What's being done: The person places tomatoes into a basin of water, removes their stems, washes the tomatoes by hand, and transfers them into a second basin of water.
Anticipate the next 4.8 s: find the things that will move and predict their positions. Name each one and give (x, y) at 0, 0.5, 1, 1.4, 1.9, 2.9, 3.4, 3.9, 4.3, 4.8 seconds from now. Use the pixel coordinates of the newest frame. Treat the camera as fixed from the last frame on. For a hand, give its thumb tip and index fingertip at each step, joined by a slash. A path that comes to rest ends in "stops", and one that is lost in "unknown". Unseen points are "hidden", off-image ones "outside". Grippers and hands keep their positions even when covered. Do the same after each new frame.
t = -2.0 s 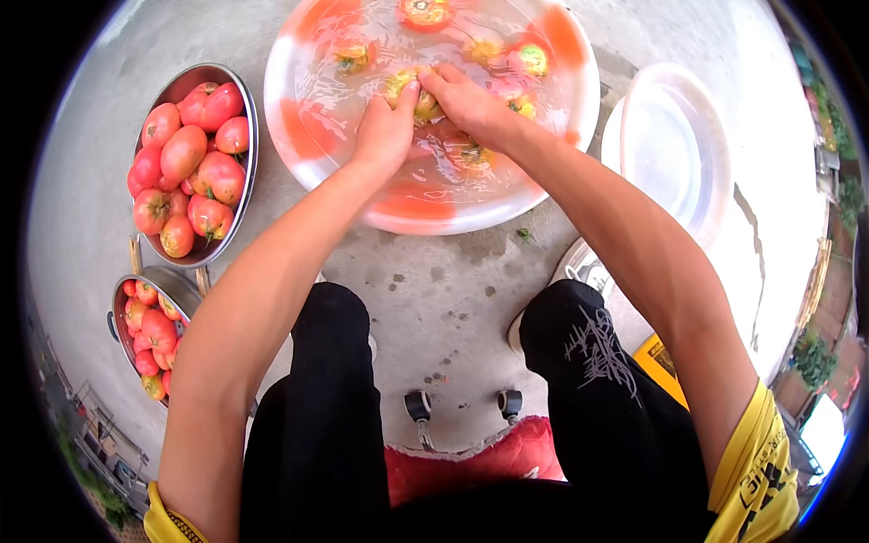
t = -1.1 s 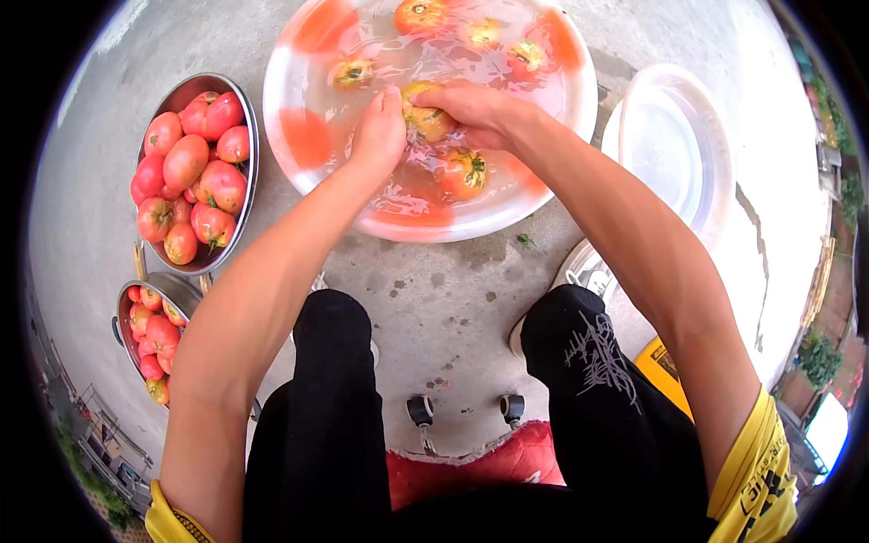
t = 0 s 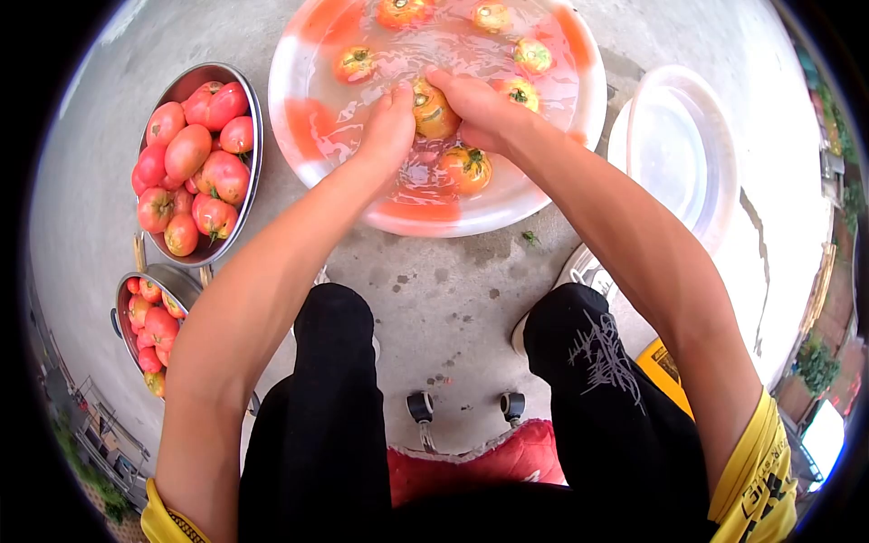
large yellow-green tomato: (432, 109) (423, 90) (443, 36) (439, 20) (607, 71) (655, 142) stops
orange tomato with green-streaked top: (464, 170) (464, 170) (464, 170) (467, 160) (472, 164) (451, 120) (433, 132) (434, 150) (443, 177) (443, 177)
bright red tomato: (516, 95) (516, 95) (516, 95) (516, 95) (516, 95) (522, 99) (458, 86) (461, 115) (464, 123) (438, 110)
left hand: (405, 80)/(425, 96) (387, 63)/(410, 65) (404, 84)/(411, 85) (480, 145)/(470, 131) (476, 148)/(472, 144) (432, 97)/(452, 114) (419, 94)/(441, 106) (427, 101)/(425, 100) (467, 85)/(480, 112) (430, 77)/(452, 94)
right hand: (427, 65)/(416, 90) (407, 71)/(414, 63) (449, 59)/(459, 9) (450, 46)/outside (599, 65)/(617, 65) (507, 109)/(515, 74) (476, 68)/(453, 81) (461, 69)/(453, 104) (475, 73)/(456, 116) (432, 106)/(454, 98)

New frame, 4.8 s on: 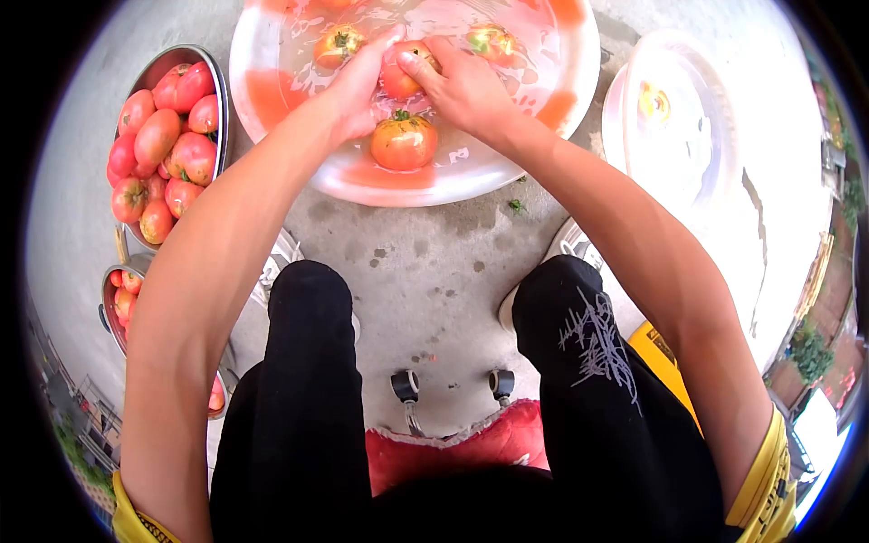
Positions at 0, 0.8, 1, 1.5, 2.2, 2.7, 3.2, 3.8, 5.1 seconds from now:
orange tomato with green-streaked top: (403, 141) (403, 141) (403, 141) (403, 141) (403, 141) (422, 137) (435, 76) (420, 74) (418, 69)
bright red tomato: (406, 68) (403, 70) (408, 69) (412, 65) (403, 66) (390, 66) (369, 124) (405, 109) (402, 116)
left hand: (401, 36)/(428, 54) (402, 35)/(426, 54) (407, 33)/(428, 52) (392, 31)/(423, 55) (390, 30)/(421, 48) (371, 39)/(412, 49) (399, 67)/(404, 89) (413, 51)/(432, 81) (409, 47)/(428, 73)
right hand: (403, 66)/(429, 58) (413, 55)/(425, 46) (422, 56)/(429, 49) (426, 36)/(443, 39) (432, 53)/(426, 46) (416, 107)/(425, 115) (438, 64)/(454, 87) (429, 67)/(452, 75) (556, 219)/(558, 209)

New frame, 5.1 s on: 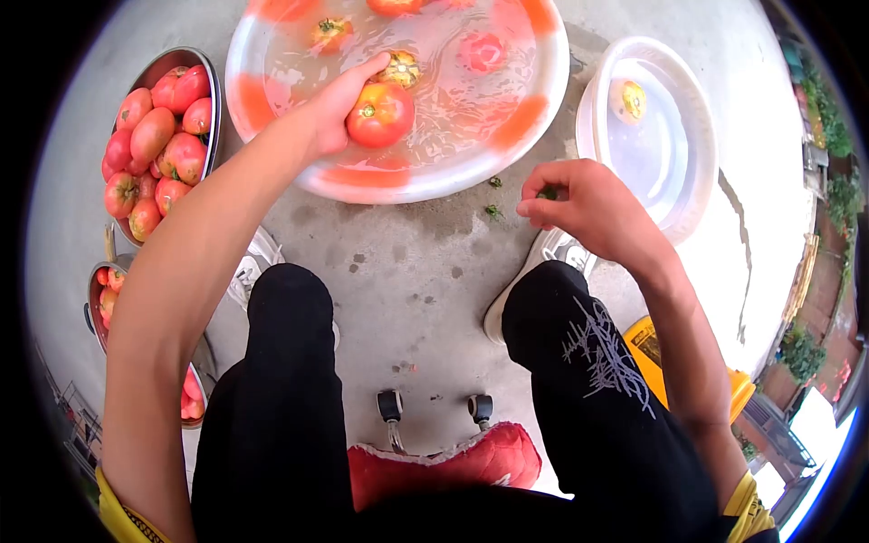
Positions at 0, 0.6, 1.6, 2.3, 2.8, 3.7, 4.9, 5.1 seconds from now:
orange tomato with green-streaked top: (396, 71) (407, 67) (412, 48) (404, 45) (412, 54) (441, 18) (647, 148) (639, 138)
bright red tomato: (380, 114) (384, 116) (379, 99) (387, 97) (409, 104) (464, 75) (635, 191) (628, 184)
small red tomato with yellow top: (331, 34) (331, 34) (331, 34) (331, 34) (331, 34) (312, 45) (418, 70) (411, 70)
left hand: (391, 56)/(408, 82) (395, 47)/(416, 74) (371, 68)/(384, 76) (364, 45)/(388, 58) (389, 53)/(399, 67) (321, 43)/(323, 69) (395, 65)/(412, 78) (419, 69)/(429, 81)
right hand: (529, 211)/(531, 203) (462, 72)/(461, 64) (403, 35)/(389, 45) (421, 15)/(380, 40) (389, 59)/(413, 35) (437, 24)/outside (639, 159)/(652, 133) (634, 149)/(644, 126)

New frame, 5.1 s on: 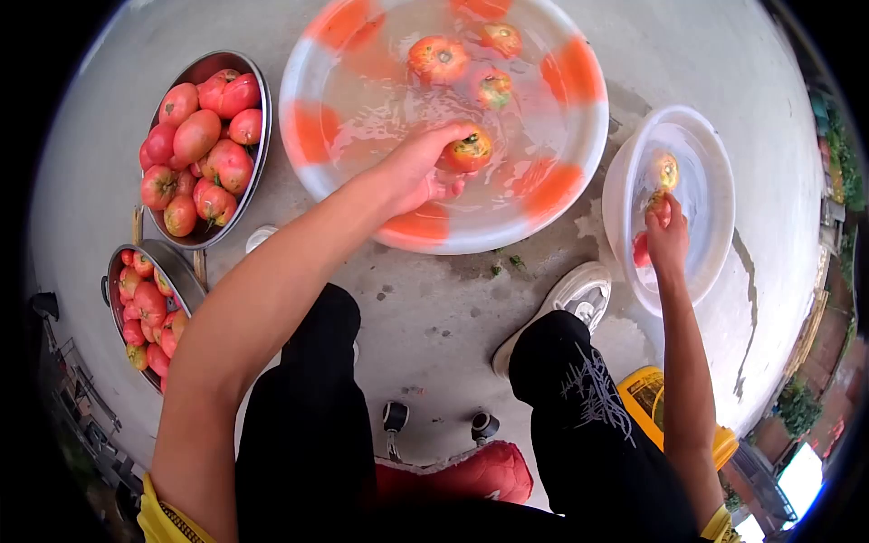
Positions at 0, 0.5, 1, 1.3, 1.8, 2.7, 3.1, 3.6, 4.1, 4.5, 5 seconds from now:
orange tomato with green-streaked top: (660, 206) hidden hidden hidden hidden (658, 162) stops
bright red tomato: (644, 248) (641, 199) stops
small red tomato with yellow top: (467, 149) (396, 174) hidden hidden hidden (434, 148) (410, 113) (420, 145) (434, 182) (442, 187) (437, 166)
large red-orange tomato: (437, 60) (437, 60) (437, 60) (437, 60) (437, 60) (437, 60) (401, 62) (429, 102) (451, 136) (457, 144) (429, 116)
red tomato with green top: (492, 88) (492, 88) (492, 88) (492, 88) (492, 88) (492, 88) (492, 88) (492, 88) (532, 103) (539, 106) (516, 162)
left hand: (468, 128)/(475, 138) (423, 124)/(442, 142) (429, 137)/(441, 156) (436, 130)/(440, 137) (424, 134)/(449, 163) (428, 126)/(448, 143) (400, 63)/(401, 75) (434, 101)/(407, 83) (458, 135)/(439, 124) (451, 122)/(466, 146) (428, 93)/(435, 108)
right hand: (653, 216)/(667, 193) (414, 144)/(419, 133) (439, 135)/(427, 160) (459, 128)/(452, 138) (443, 130)/(442, 156) (453, 128)/(450, 148) (473, 138)/(470, 145) (473, 133)/(470, 137) (514, 115)/(530, 98) (515, 117)/(531, 117) (490, 109)/(499, 140)

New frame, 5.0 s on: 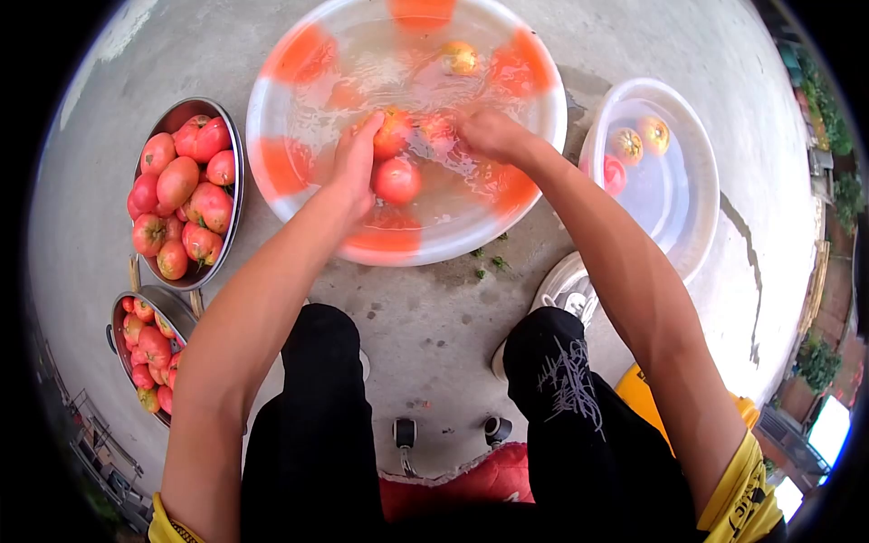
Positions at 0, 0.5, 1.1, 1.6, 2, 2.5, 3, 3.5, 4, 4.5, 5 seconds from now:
small red tomato with yellow top: (396, 181) (394, 198) (404, 201) (422, 189) (421, 194) (411, 198) (404, 186) (383, 195) (389, 200) (379, 185) (388, 185)
large red-orange tomato: (390, 133) (403, 140) (414, 144) (404, 139) (416, 147) (407, 135) (382, 135) (381, 135) (384, 143) (384, 143) (382, 132)
small red and yellow tomato: (458, 58) (458, 58) (458, 58) (450, 45) (428, 57) (431, 92) (433, 129) (432, 131) (432, 150) (425, 141) (430, 130)
red tomato with green top: (437, 132) (437, 132) (437, 132) (437, 132) (437, 132) (437, 132) (437, 132) (437, 132) (422, 197) (416, 190) (423, 167)
left hand: (383, 111)/(395, 124) (410, 131)/(391, 121) (418, 135)/(398, 143) (408, 144)/(386, 140) (417, 145)/(404, 153) (394, 130)/(412, 147) (382, 121)/(360, 118) (378, 118)/(369, 125) (389, 134)/(362, 136) (382, 132)/(398, 149) (399, 134)/(371, 118)
right hand: (445, 116)/(461, 145) (550, 191)/(562, 213) (458, 118)/(467, 98) (442, 62)/(478, 41) (421, 77)/(439, 45) (430, 86)/(427, 94) (413, 147)/(416, 134) (429, 99)/(417, 124) (437, 126)/(411, 144) (434, 122)/(414, 134) (432, 115)/(420, 132)

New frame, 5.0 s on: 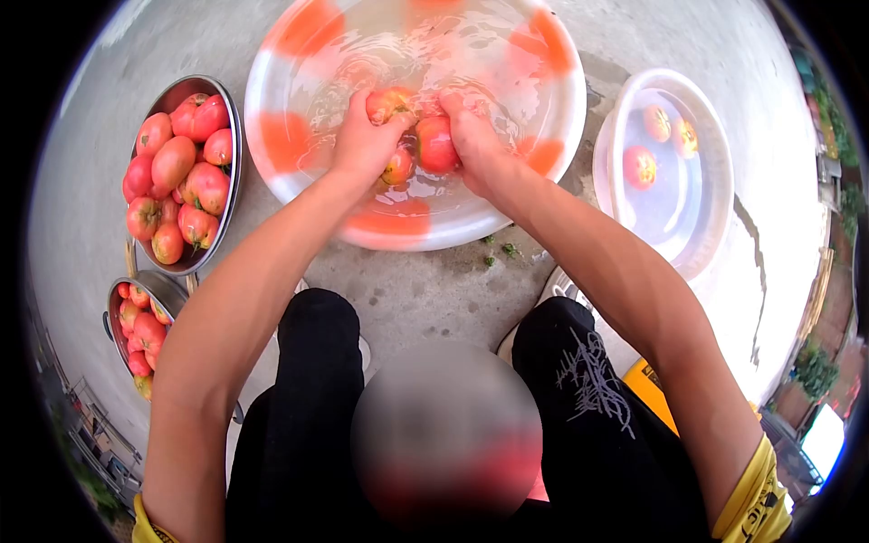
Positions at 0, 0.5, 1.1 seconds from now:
small red tomato with yellow top: (395, 164) (393, 165) (376, 172)
red tomato with green top: (436, 144) (456, 135) (522, 145)

